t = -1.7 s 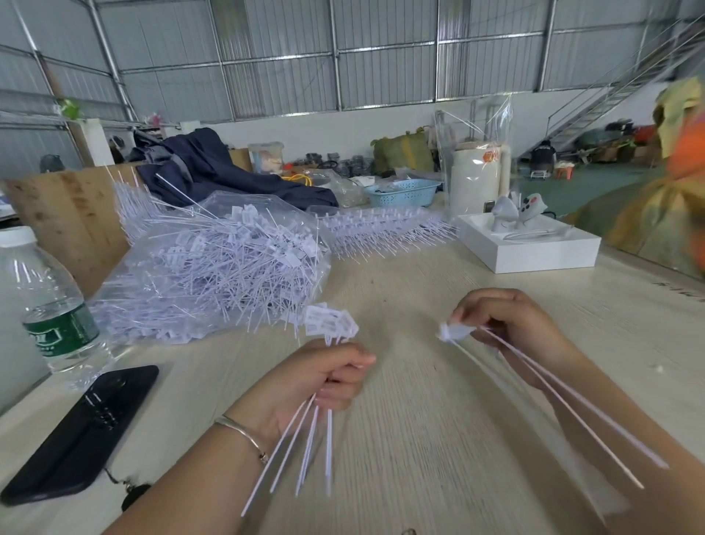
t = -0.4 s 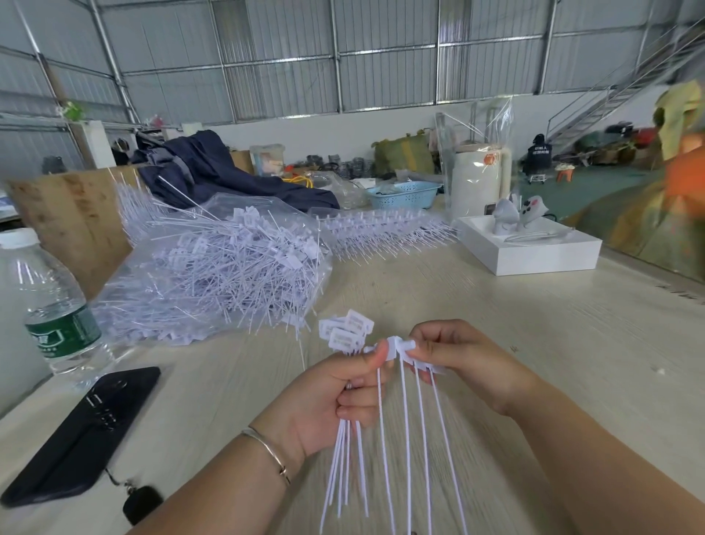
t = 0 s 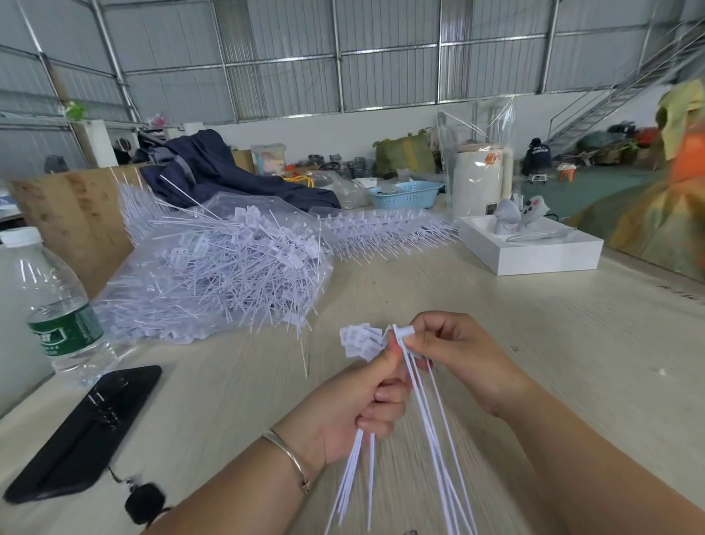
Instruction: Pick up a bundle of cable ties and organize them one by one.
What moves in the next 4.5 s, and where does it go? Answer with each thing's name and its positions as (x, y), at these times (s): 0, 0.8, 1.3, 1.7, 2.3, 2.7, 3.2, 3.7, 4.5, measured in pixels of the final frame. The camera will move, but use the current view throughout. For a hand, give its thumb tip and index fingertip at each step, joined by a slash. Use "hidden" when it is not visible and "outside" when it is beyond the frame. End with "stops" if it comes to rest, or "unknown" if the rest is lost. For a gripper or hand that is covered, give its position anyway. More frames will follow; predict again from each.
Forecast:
bunch of white tag cable ties: (365, 350) (327, 339) (367, 354) (333, 346) (334, 343) (353, 346) (329, 333) (326, 338) (337, 342)
strip of joined white cable ties: (404, 342) (401, 348) (455, 402) (434, 367) (413, 350) (402, 351) (403, 337) (401, 343) (412, 343)
left hand: (401, 328)/(421, 373) (380, 347)/(380, 356) (403, 406)/(378, 398) (392, 355)/(357, 359) (392, 353)/(380, 363) (405, 357)/(404, 363) (387, 342)/(380, 352) (387, 344)/(381, 355) (394, 350)/(370, 364)
right hand: (398, 335)/(410, 355) (405, 342)/(401, 337) (460, 391)/(438, 395) (441, 361)/(417, 365) (421, 352)/(417, 341) (395, 358)/(396, 353) (408, 325)/(420, 320) (407, 335)/(402, 338) (421, 344)/(404, 342)

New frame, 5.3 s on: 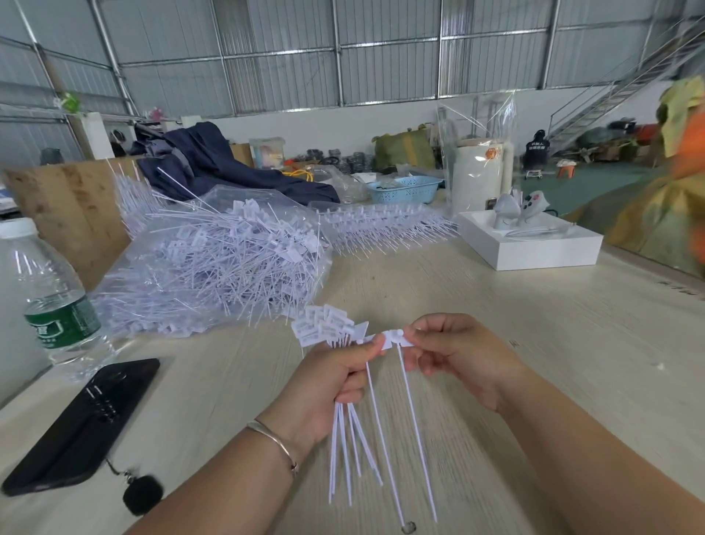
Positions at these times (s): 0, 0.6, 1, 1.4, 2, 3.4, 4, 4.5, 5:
bunch of white tag cable ties: (329, 333) (327, 327) (358, 337) (367, 343) (320, 327) (339, 327) (347, 330) (343, 339) (310, 311)
strip of joined white cable ties: (393, 339) (401, 311) (402, 338) (396, 320) (382, 321) (399, 349) (420, 316) (387, 331) hidden
left hand: (391, 343)/(391, 349) (377, 310)/(383, 341) (402, 335)/(419, 374) (431, 346)/(411, 372) (383, 325)/(361, 339) (386, 349)/(376, 358) (405, 360)/(373, 357) (380, 320)/(402, 362) (346, 292)/(343, 345)
right hand: (402, 330)/(401, 345) (419, 301)/(431, 327) (400, 338)/(400, 362) (380, 335)/(403, 361) (390, 330)/(389, 346) (395, 339)/(430, 350) (417, 314)/(437, 328) (393, 316)/(407, 351) (348, 408)/(346, 420)

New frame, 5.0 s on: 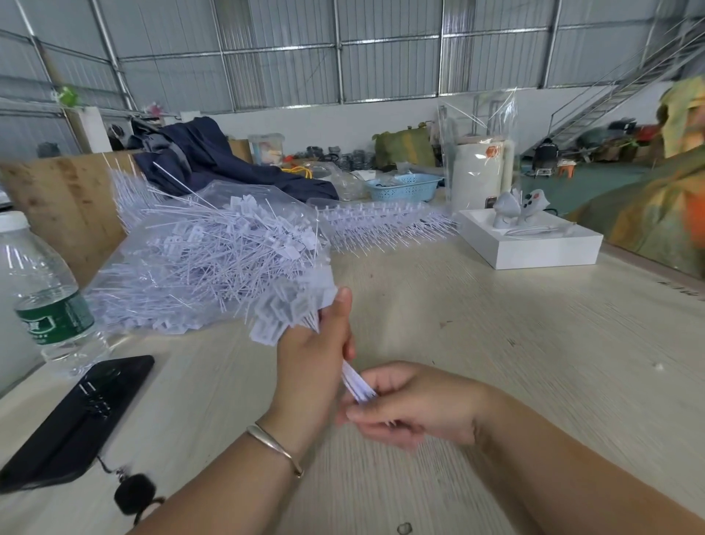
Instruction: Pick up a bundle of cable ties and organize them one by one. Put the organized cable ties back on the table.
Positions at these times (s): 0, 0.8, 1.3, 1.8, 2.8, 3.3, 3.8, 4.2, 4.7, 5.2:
bunch of white tag cable ties: (306, 309) (289, 218) (273, 234) (286, 233) hidden hidden hidden hidden hidden hidden
plastic bag of stacked cable tie strips: (383, 223) (383, 223) (383, 223) (383, 223) (383, 223) (383, 223) (377, 209) (377, 209) (390, 229) (397, 266)
left hand: (344, 290)/(341, 343) (291, 251)/(300, 274) (252, 269)/(265, 243) (268, 272)/(275, 258) (354, 314)/(355, 304) (355, 251)/(365, 244) (343, 203)/(350, 199) (337, 204)/(347, 199) (376, 286)/(368, 286) (335, 326)/(346, 335)
right hand: (344, 407)/(343, 420) (382, 346)/(370, 344) (334, 305)/(331, 285) (321, 271)/(321, 274) (393, 287)/(388, 286) (413, 278)/(411, 281) (350, 237)/(388, 234) (384, 245)/(378, 247) (404, 272)/(397, 273) (385, 319)/(377, 317)

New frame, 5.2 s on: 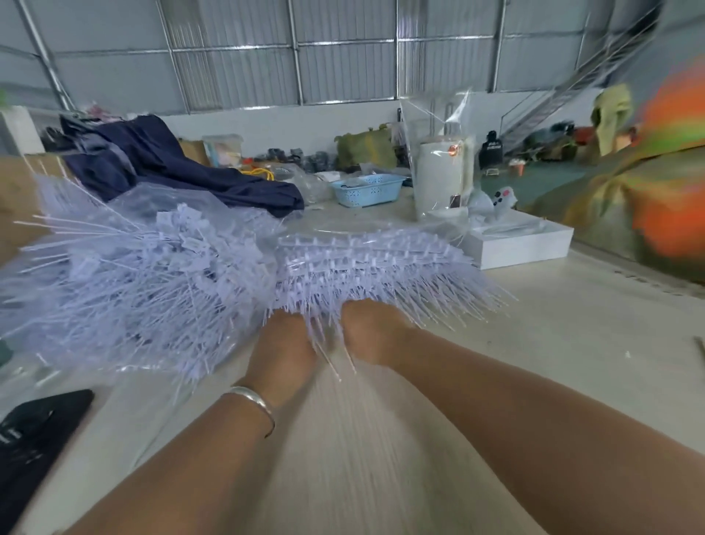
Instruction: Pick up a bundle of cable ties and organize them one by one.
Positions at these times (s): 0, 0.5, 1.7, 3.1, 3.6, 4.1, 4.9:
plastic bag of stacked cable tie strips: (369, 270) (387, 281) (374, 272) (386, 278) stops
strip of joined white cable ties: hidden hidden hidden (416, 269) (407, 278) (369, 322) (363, 331)
left hand: (306, 338)/(319, 348) (326, 347)/(328, 349) (314, 352)/(320, 338) (291, 343)/(289, 317) (306, 323)/(272, 285) (293, 314)/(301, 310) (328, 336)/(331, 333)
right hand: (359, 327)/(351, 324) (391, 361)/(406, 368) (369, 285)/(382, 285) (448, 304)/(451, 289) (489, 286)/(465, 270) (415, 311)/(426, 314) (355, 323)/(361, 338)

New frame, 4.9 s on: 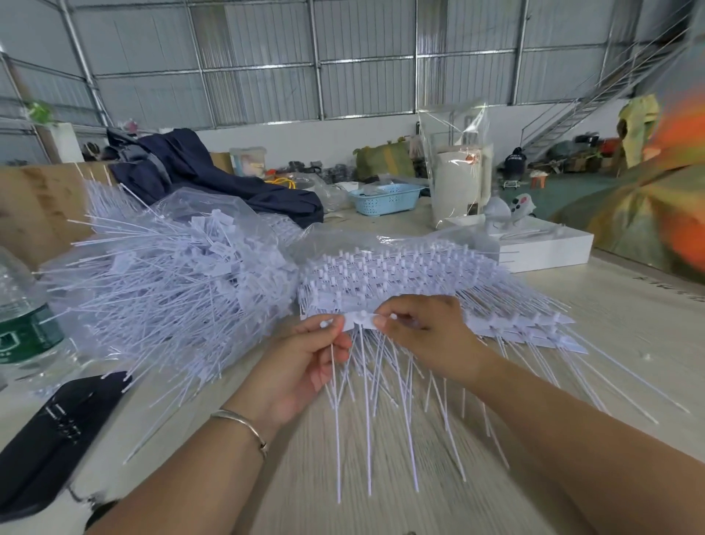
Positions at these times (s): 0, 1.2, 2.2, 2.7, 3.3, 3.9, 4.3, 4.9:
strip of joined white cable ties: (380, 322) (383, 328) (389, 324) (391, 324) (381, 315) (390, 324) (392, 334) (366, 318)
left hand: (347, 325)/(349, 322) (375, 333)/(366, 335) (360, 320)/(356, 337) (347, 319)/(341, 337) (344, 308)/(332, 325) (342, 334)/(344, 344) (340, 346)/(336, 353) (350, 315)/(348, 320)
right hand: (372, 315)/(378, 329) (372, 335)/(379, 355) (390, 324)/(401, 333) (396, 316)/(438, 327) (400, 312)/(432, 325) (406, 320)/(411, 322) (406, 328)/(407, 329) (376, 317)/(366, 327)

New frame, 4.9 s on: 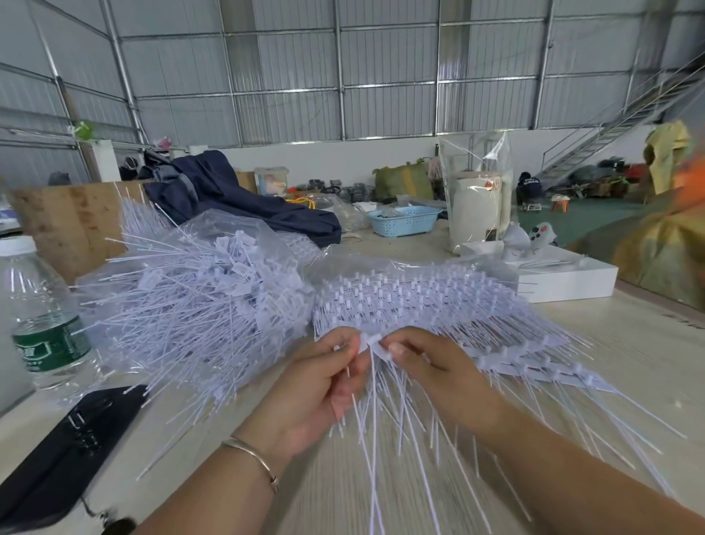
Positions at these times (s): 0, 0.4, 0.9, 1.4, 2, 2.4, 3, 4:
strip of joined white cable ties: (380, 346) (388, 351) (391, 344) (399, 367) (419, 342) (410, 353) (400, 349) (403, 351)
few white tag cable ties: hidden hidden hidden hidden (341, 370) (332, 357) (329, 355) (348, 358)
left hand: (365, 343)/(362, 348) (380, 339)/(396, 374) (369, 341)/(361, 353) (378, 372)/(376, 381) (381, 366)/(351, 363) (385, 359)/(380, 360) (380, 350)/(365, 354) (399, 352)/(390, 371)
right hand: (390, 346)/(380, 355) (387, 350)/(387, 368) (400, 341)/(403, 348) (404, 368)/(396, 358) (415, 349)/(408, 339) (403, 354)/(397, 346) (400, 346)/(409, 359) (400, 357)/(401, 360)

